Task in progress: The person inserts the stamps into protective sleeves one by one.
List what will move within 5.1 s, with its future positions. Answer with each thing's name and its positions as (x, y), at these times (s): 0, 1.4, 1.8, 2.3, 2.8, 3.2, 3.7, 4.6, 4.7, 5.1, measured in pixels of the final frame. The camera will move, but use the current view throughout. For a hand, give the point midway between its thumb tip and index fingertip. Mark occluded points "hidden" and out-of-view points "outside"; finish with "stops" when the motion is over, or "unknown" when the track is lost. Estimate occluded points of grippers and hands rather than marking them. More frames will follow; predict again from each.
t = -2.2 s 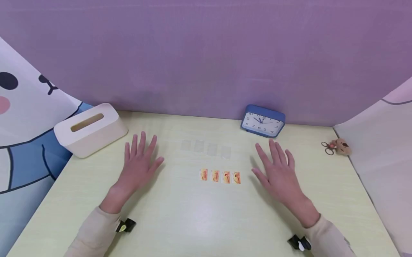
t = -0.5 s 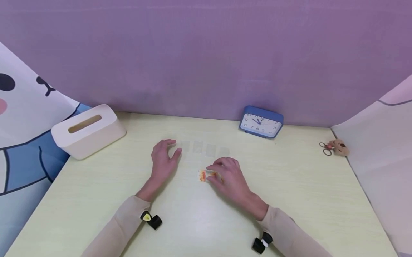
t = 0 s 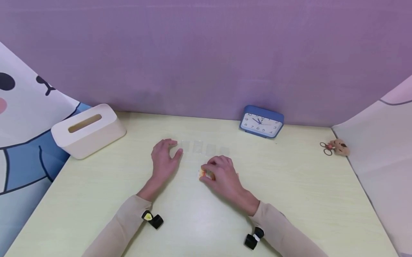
orange postage stamp: (203, 173) (199, 175) (200, 175) (202, 172) (205, 170) (206, 169) (209, 168) (210, 162) stops
clear plastic stamp sleeve: (185, 146) (185, 146) (185, 146) (185, 144) (184, 145) (184, 145) (195, 158) (203, 166) stops
left hand: (177, 148) (178, 147) (180, 146) (182, 146) (183, 147) (180, 145) (191, 157) (200, 168) stops
right hand: (199, 174) (201, 172) (202, 173) (205, 171) (209, 169) (210, 168) (212, 166) (214, 161) stops

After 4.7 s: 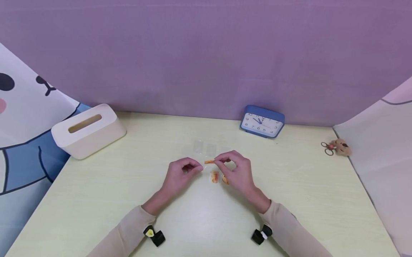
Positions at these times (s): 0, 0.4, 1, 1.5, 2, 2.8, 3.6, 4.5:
orange postage stamp: (210, 162) (210, 163) (208, 167) (210, 167) (208, 167) (205, 166) stops
right hand: (214, 161) (214, 162) (211, 166) (212, 165) (210, 166) stops

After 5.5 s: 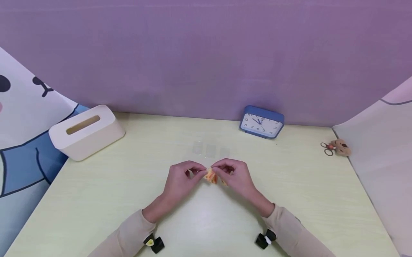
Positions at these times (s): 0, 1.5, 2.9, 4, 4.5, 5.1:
orange postage stamp: (210, 176) (185, 154) (183, 147) stops
clear plastic stamp sleeve: (210, 175) (185, 154) (183, 148) stops
left hand: (205, 172) (179, 154) (176, 147) stops
right hand: (211, 169) (215, 171) (211, 178) (211, 172) stops

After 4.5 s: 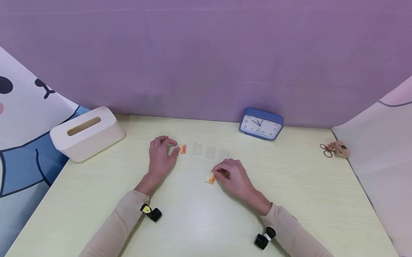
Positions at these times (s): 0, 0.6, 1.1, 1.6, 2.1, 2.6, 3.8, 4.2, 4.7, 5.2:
orange postage stamp: (210, 178) (211, 178) (214, 174) (215, 171) (217, 172) (218, 172) (218, 172) (219, 171) (217, 171) (217, 167)
clear plastic stamp sleeve: (197, 148) (197, 148) (197, 148) (197, 148) (198, 149) (198, 152) (197, 158) (198, 162) (203, 168) (206, 172)
left hand: (176, 147) (178, 148) (189, 146) (196, 147) (196, 149) (195, 151) (196, 158) (197, 162) (201, 167) (203, 170)
right hand: (212, 174) (212, 173) (215, 169) (217, 167) (220, 167) stops

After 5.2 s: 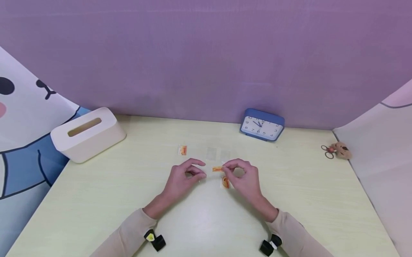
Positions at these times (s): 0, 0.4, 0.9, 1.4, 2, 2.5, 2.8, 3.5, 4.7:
orange postage stamp: (218, 168) (216, 171) (215, 173) (216, 173) (214, 173) (212, 172) (212, 172) (209, 174) (206, 175)

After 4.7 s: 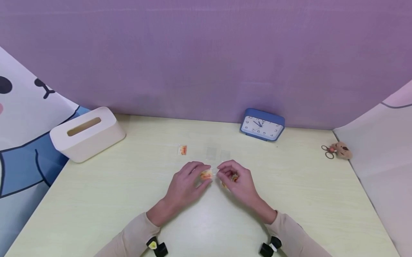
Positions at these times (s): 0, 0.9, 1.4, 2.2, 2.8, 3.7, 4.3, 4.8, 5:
orange postage stamp: (206, 175) (212, 181) (205, 176) (199, 164) (197, 154) stops
clear plastic stamp sleeve: (207, 174) (212, 180) (205, 176) (199, 164) (197, 154) stops
left hand: (209, 176) (209, 177) (203, 173) (194, 162) (191, 154) (192, 149) stops
right hand: (217, 172) (217, 173) (221, 169) (230, 171) (229, 173) (223, 180) stops

